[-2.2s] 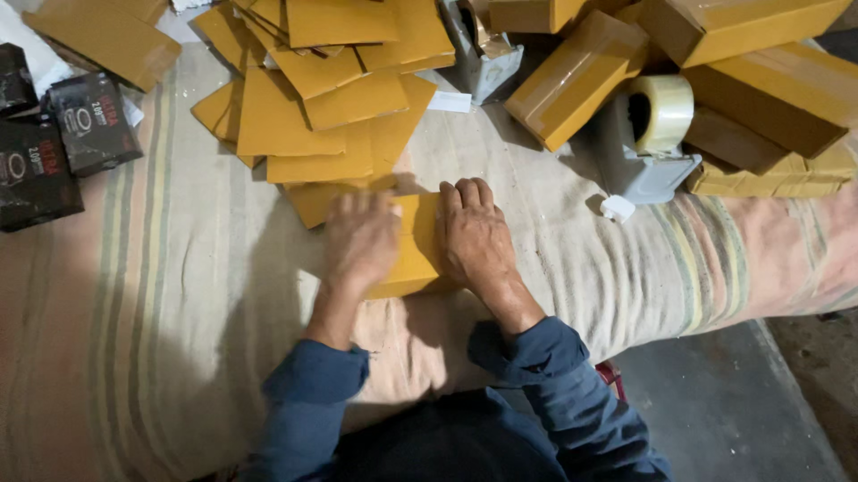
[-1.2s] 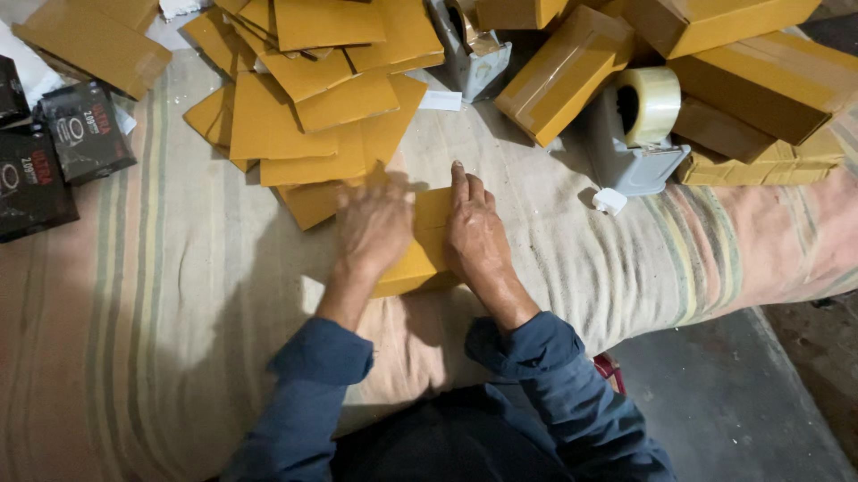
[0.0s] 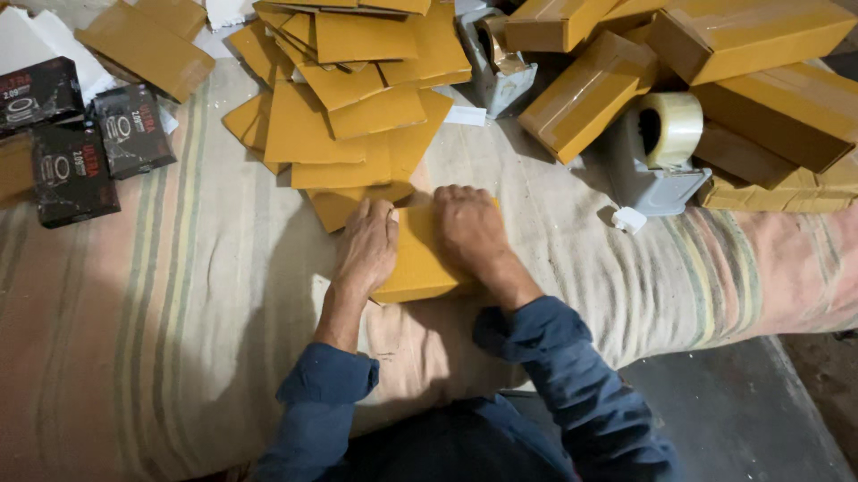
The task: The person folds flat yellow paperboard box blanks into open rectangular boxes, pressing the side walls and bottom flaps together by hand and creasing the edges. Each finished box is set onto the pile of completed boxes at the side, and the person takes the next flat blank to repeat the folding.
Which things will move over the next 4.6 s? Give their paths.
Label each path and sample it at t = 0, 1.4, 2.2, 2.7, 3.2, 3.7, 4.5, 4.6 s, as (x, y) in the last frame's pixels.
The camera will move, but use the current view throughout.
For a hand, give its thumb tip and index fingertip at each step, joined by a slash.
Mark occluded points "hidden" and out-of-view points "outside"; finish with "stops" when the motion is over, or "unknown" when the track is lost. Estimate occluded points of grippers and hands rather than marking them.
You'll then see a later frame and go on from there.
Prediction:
left hand: (392, 216)/(387, 217) (397, 215)/(390, 215) (398, 224)/(400, 199) (428, 302)/(408, 229) (425, 289)/(420, 228) (388, 231)/(370, 220) (384, 267)/(381, 227) (395, 283)/(355, 206)
right hand: (438, 221)/(439, 205) (449, 212)/(458, 204) (424, 253)/(448, 195) (440, 299)/(449, 203) (452, 267)/(452, 213) (469, 239)/(489, 212) (486, 276)/(501, 202) (482, 288)/(510, 187)

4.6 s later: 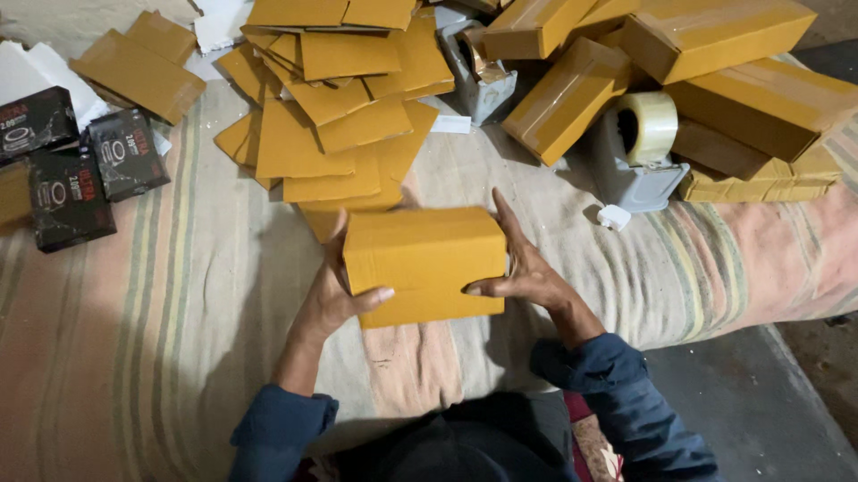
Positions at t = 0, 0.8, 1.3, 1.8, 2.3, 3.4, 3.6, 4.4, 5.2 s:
left hand: (388, 291)/(346, 217) (407, 306)/(366, 275) (400, 294)/(387, 261) (392, 275)/(360, 247) (398, 274)/(370, 239) (440, 243)/(427, 214) (431, 235)/(417, 209) (419, 229)/(408, 224) (442, 225)/(430, 223)
right hand: (474, 291)/(497, 192) (482, 267)/(478, 246) (425, 239)/(423, 200) (460, 224)/(480, 202) (427, 249)/(453, 215) (445, 238)/(459, 205) (449, 240)/(459, 208) stops

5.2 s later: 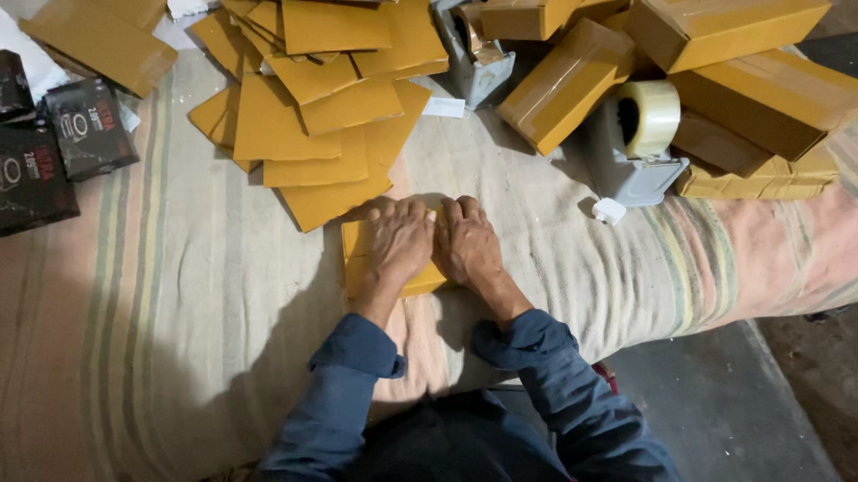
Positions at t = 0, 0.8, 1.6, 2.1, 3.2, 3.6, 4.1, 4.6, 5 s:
left hand: (432, 213)/(419, 210) (392, 217)/(387, 211) (401, 218)/(395, 202) (408, 304)/(390, 236) (410, 260)/(391, 224) (401, 242)/(380, 209) (405, 230)/(392, 218) (401, 214)/(391, 215) (395, 211)/(372, 214)
right hand: (440, 227)/(449, 200) (416, 210)/(427, 215) (434, 233)/(453, 204) (411, 305)/(402, 219) (408, 282)/(411, 226) (423, 242)/(441, 201) (414, 229)/(425, 218) (406, 226)/(413, 215) (418, 212)/(439, 213)

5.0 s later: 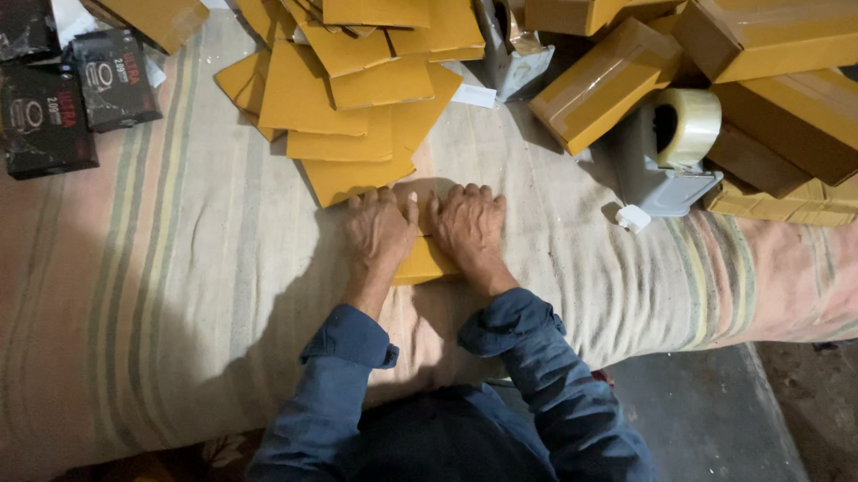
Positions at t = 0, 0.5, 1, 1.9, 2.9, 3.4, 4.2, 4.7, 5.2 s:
left hand: (413, 197)/(388, 197) (418, 204)/(405, 198) (421, 204)/(411, 201) (411, 200)/(396, 201) (395, 215)/(378, 186) (399, 224)/(377, 188) (404, 221)/(378, 194) (399, 218)/(377, 194) (389, 222)/(378, 190)
right hand: (436, 200)/(457, 203) (427, 202)/(440, 202) (428, 207)/(436, 203) (424, 206)/(459, 201) (451, 205)/(457, 186) (430, 224)/(463, 188) (435, 226)/(465, 197) (451, 216)/(461, 192) (460, 214)/(467, 191)

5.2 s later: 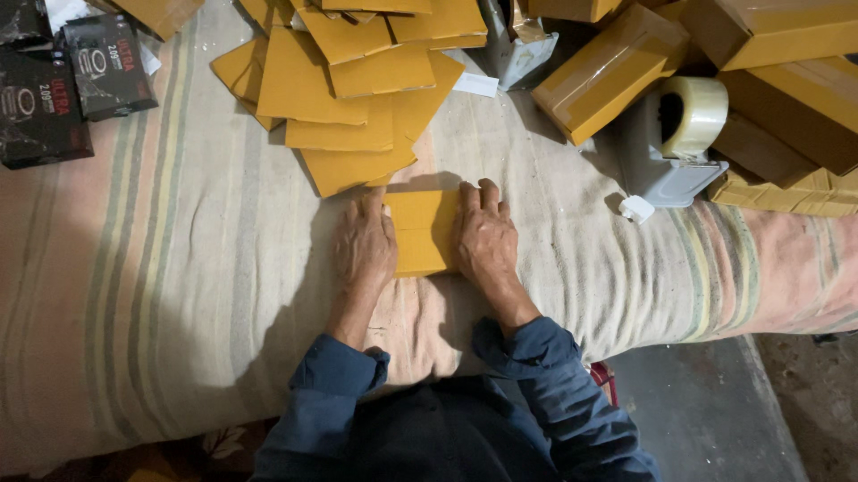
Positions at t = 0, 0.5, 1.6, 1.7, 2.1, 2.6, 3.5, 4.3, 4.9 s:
yellow paperboard box: (425, 233) (428, 233) (427, 227) (427, 228) (426, 226) (269, 272) hidden hidden hidden
yellow paperboard box: (357, 163) (357, 163) (357, 163) (357, 163) (357, 163) (357, 163) (391, 253) (431, 246) (411, 230)
left hand: (390, 213)/(379, 181) (421, 247)/(411, 207) (421, 275)/(408, 217) (417, 274)/(398, 218) (397, 257)/(376, 216) (323, 210)/(308, 203) (357, 323)/(368, 324) (325, 236)/(321, 218) (360, 241)/(316, 196)
right hand: (461, 206)/(468, 181) (425, 236)/(444, 188) (423, 273)/(440, 209) (430, 274)/(450, 211) (466, 213)/(493, 186) (381, 259)/(389, 208) (498, 240)/(480, 226) (556, 236)/(534, 209) (502, 191)/(489, 163)

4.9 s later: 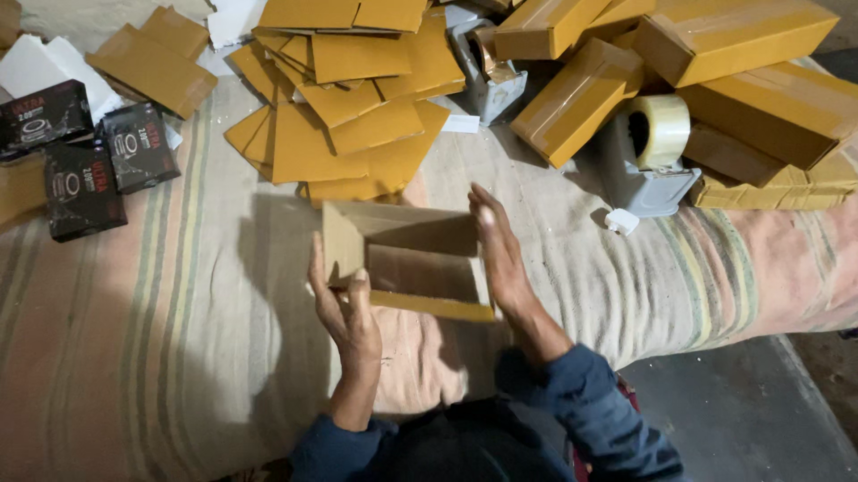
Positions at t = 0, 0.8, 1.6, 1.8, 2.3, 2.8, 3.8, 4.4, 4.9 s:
yellow paperboard box: (406, 261) (426, 244) (421, 253) (423, 253) (420, 256) (424, 257) stops
left hand: (362, 276)/(320, 239) (378, 252)/(386, 238) (390, 251)/(356, 199) (387, 259)/(377, 223) (373, 270)/(369, 229) (442, 229)/(433, 206) (413, 232)/(410, 219) (415, 223)/(408, 212) (418, 221)/(419, 201)
right hand: (489, 217)/(477, 192) (485, 229)/(480, 186) (454, 235)/(484, 199) (426, 253)/(457, 212) (437, 249)/(459, 202) (465, 245)/(483, 204) (441, 235)/(448, 209) (434, 223)/(446, 219) (428, 300)/(437, 216)

